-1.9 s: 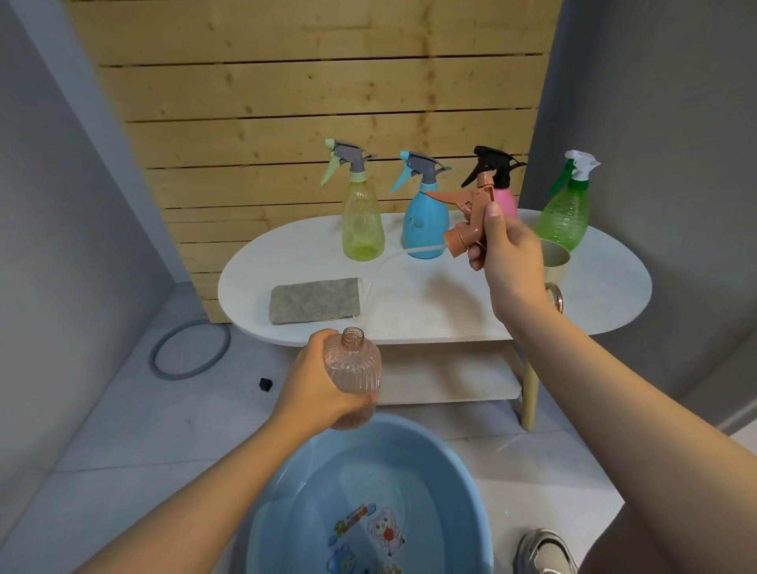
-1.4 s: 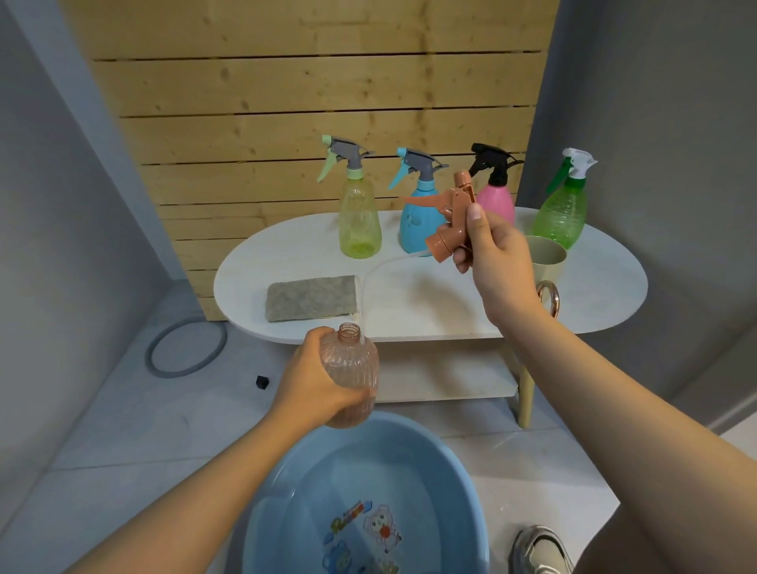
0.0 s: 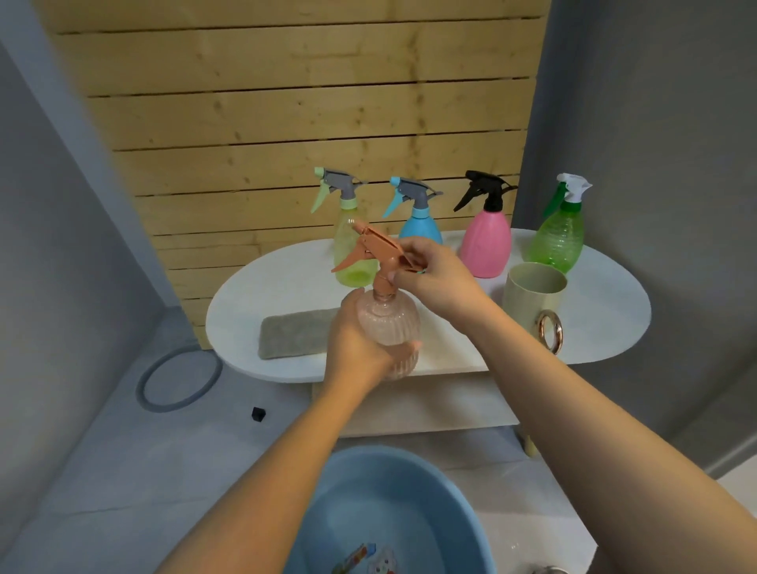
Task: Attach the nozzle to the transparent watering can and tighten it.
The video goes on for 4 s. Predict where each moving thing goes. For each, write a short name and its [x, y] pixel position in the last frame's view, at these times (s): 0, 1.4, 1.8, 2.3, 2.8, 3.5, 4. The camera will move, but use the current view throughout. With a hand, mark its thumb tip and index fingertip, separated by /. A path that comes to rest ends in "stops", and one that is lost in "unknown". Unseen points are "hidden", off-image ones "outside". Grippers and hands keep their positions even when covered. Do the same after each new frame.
transparent ribbed spray bottle: [389, 330] [393, 313] [399, 322] [399, 322] [399, 322] [391, 322] [389, 317]
orange spray nozzle: [380, 251] [398, 247] [412, 248] [414, 259] [416, 263] [412, 260] [409, 256]
left hand: [419, 340]/[385, 300] [410, 292]/[396, 274] [401, 248]/[401, 240] [385, 253]/[407, 244] [386, 255]/[403, 235] [402, 336]/[386, 277] [407, 342]/[398, 290]
right hand: [389, 273]/[382, 248] [397, 270]/[388, 266] [388, 282]/[401, 275] [389, 284]/[401, 262] [390, 280]/[401, 261] [382, 279]/[390, 271] [385, 277]/[389, 271]

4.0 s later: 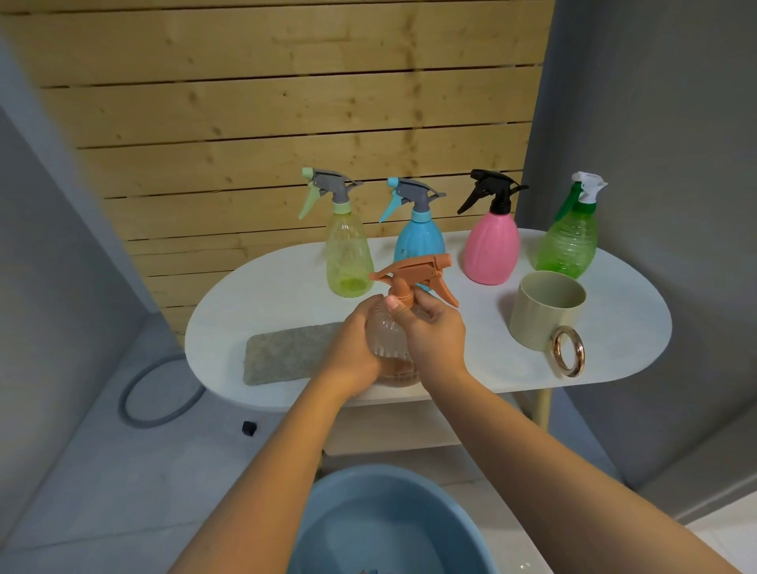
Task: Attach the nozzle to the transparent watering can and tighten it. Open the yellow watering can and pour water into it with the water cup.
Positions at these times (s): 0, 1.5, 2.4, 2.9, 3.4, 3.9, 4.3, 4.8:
transparent ribbed spray bottle: [392, 342] [274, 289] [283, 277] stops
orange spray nozzle: [414, 273] [267, 237] [260, 224] [254, 224] stops
translucent yellow spray bottle: [348, 254] [348, 254] [348, 254] [348, 250] [353, 283] [458, 498] [444, 427] [515, 408]
grey and light green spray nozzle: [330, 185] [330, 185] [330, 185] [332, 185] [316, 184] [322, 408] [337, 377] [233, 353]
left hand: [412, 366]/[401, 309] [276, 301]/[241, 253] [276, 265]/[274, 255] [311, 265]/[313, 244] [312, 258]/[307, 245] [332, 369]/[333, 382] [342, 372]/[328, 324] [233, 352]/[211, 336]
right hand: [385, 294]/[389, 287] [292, 292]/[300, 273] [282, 288]/[304, 272] [340, 264]/[375, 234] [323, 276]/[357, 240] [413, 516]/[387, 452] [417, 465]/[404, 374] [470, 417]/[486, 349]

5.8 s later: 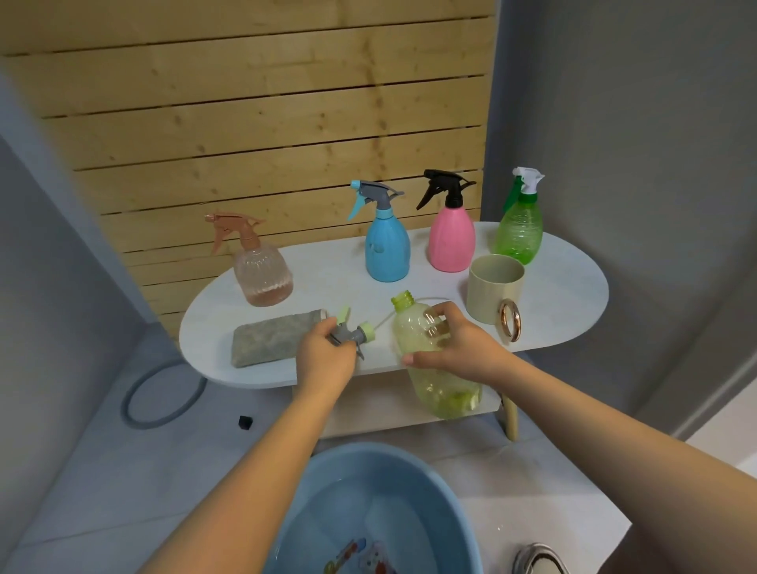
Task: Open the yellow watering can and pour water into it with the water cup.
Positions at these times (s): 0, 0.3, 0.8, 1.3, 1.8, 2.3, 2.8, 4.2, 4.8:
translucent yellow spray bottle: [433, 359] [419, 357] [408, 352] [382, 368] [293, 498] [312, 551] [307, 562] [324, 546] [325, 537]
beige cup with gold ring handle: [493, 288] [493, 288] [493, 289] [455, 293] [371, 465] [386, 529] [398, 557] [363, 485] [359, 477]
left hand: [352, 331]/[347, 319] [407, 330]/[406, 305] [425, 329]/[401, 308] [394, 352]/[375, 329] [315, 472]/[277, 453] [332, 548]/[306, 534] [327, 561]/[296, 540] [348, 546]/[319, 522] [343, 534]/[321, 516]
right hand: [402, 357]/[426, 313] [399, 355]/[408, 301] [498, 299]/[518, 295] [486, 304]/[490, 331] [386, 446]/[411, 471] [384, 513]/[393, 515] [399, 547]/[397, 546] [385, 477]/[400, 496] [374, 470]/[387, 489]

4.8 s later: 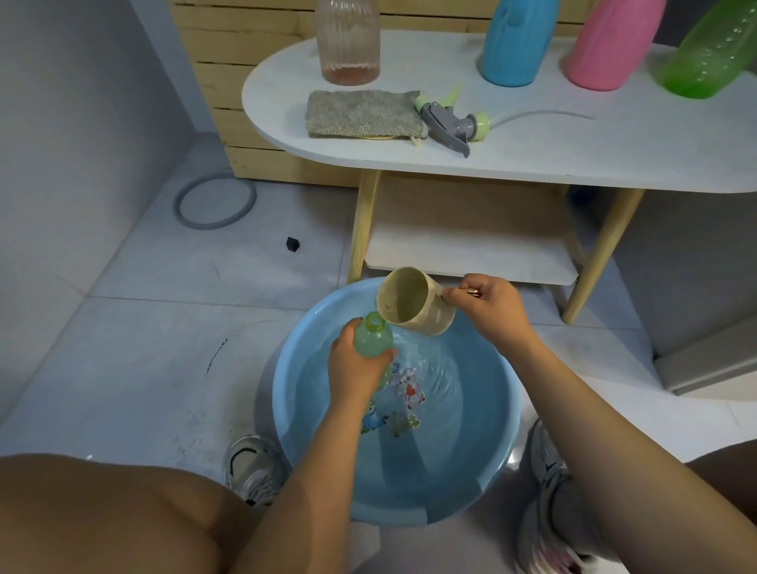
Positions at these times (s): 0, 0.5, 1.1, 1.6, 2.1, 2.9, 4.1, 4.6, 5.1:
beige cup with gold ring handle: [416, 301] [417, 295] [418, 292] [417, 289] [416, 284] [413, 281] [405, 274] [400, 272] [406, 270]
right hand: [444, 289]/[459, 306] [443, 282]/[461, 299] [442, 277]/[463, 293] [443, 272]/[464, 287] [439, 268]/[462, 284] [430, 270]/[459, 287] [419, 278]/[441, 293] [417, 279]/[437, 294] [425, 280]/[450, 294]

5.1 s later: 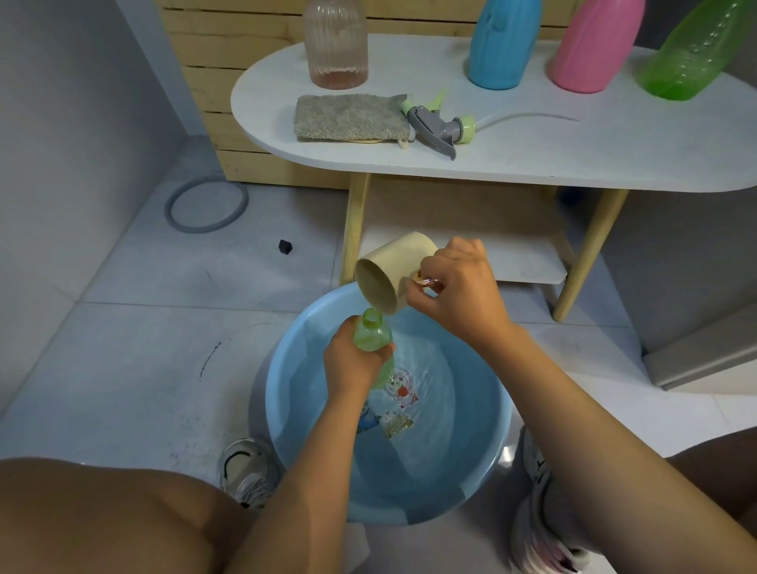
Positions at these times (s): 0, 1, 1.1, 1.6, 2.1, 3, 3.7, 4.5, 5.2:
translucent yellow spray bottle: [373, 338] [337, 349] [335, 349] [339, 348] [357, 346] [362, 345] stops
beige cup with gold ring handle: [395, 271] [403, 384] [398, 390] [407, 352] [400, 318] [402, 298] [399, 291] [396, 284] [393, 279]
left hand: [391, 339]/[374, 328] [355, 351]/[326, 325] [354, 351]/[324, 326] [359, 350]/[332, 327] [375, 350]/[351, 326] [379, 347]/[363, 327] stops
right hand: [414, 281]/[439, 294] [414, 381]/[415, 392] [411, 379]/[418, 392] [434, 342]/[442, 350] [422, 306]/[456, 319] [410, 295]/[449, 300] [407, 290]/[446, 291] [402, 291]/[438, 289] [400, 289]/[437, 288]

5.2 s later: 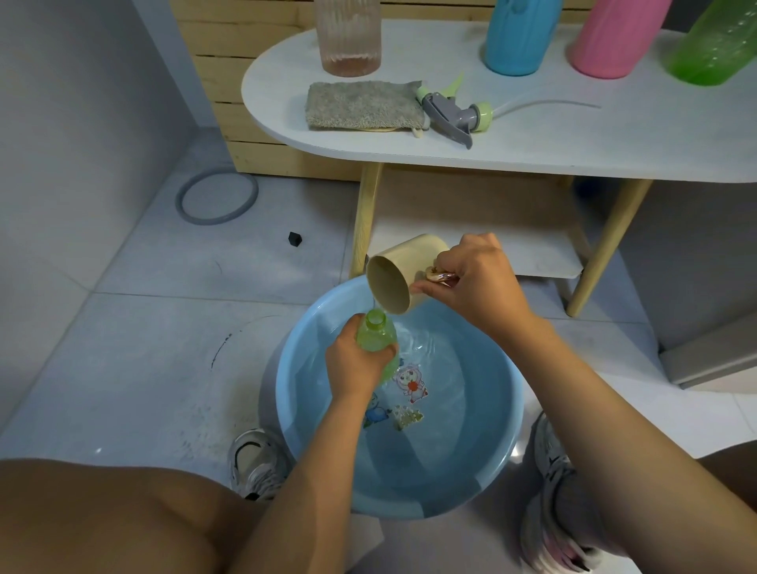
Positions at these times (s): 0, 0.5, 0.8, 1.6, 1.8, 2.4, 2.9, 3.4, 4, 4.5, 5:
translucent yellow spray bottle: [377, 338] [379, 338] [379, 338] [379, 337] [379, 337] [370, 331] [366, 342] [359, 347] [369, 352] [377, 351] [380, 348]
beige cup with gold ring handle: [406, 272] [403, 270] [401, 269] [396, 267] [395, 270] [448, 323] [437, 365] [427, 380] [432, 353] [423, 317] [414, 306]
left hand: [395, 339]/[376, 319] [396, 339]/[380, 322] [395, 339]/[380, 323] [396, 337]/[380, 323] [396, 335]/[380, 324] [394, 331]/[358, 316] [387, 342]/[361, 319] [380, 344]/[352, 326] [390, 355]/[360, 331] [398, 355]/[370, 331] [400, 352]/[374, 328]
right hand: [412, 282]/[450, 282] [411, 285]/[447, 285] [409, 284]/[445, 285] [405, 280]/[437, 288] [404, 284]/[436, 291] [453, 301]/[479, 316] [442, 346]/[448, 357] [432, 366]/[439, 379] [458, 341]/[470, 354] [442, 308]/[485, 316] [425, 297]/[459, 306]

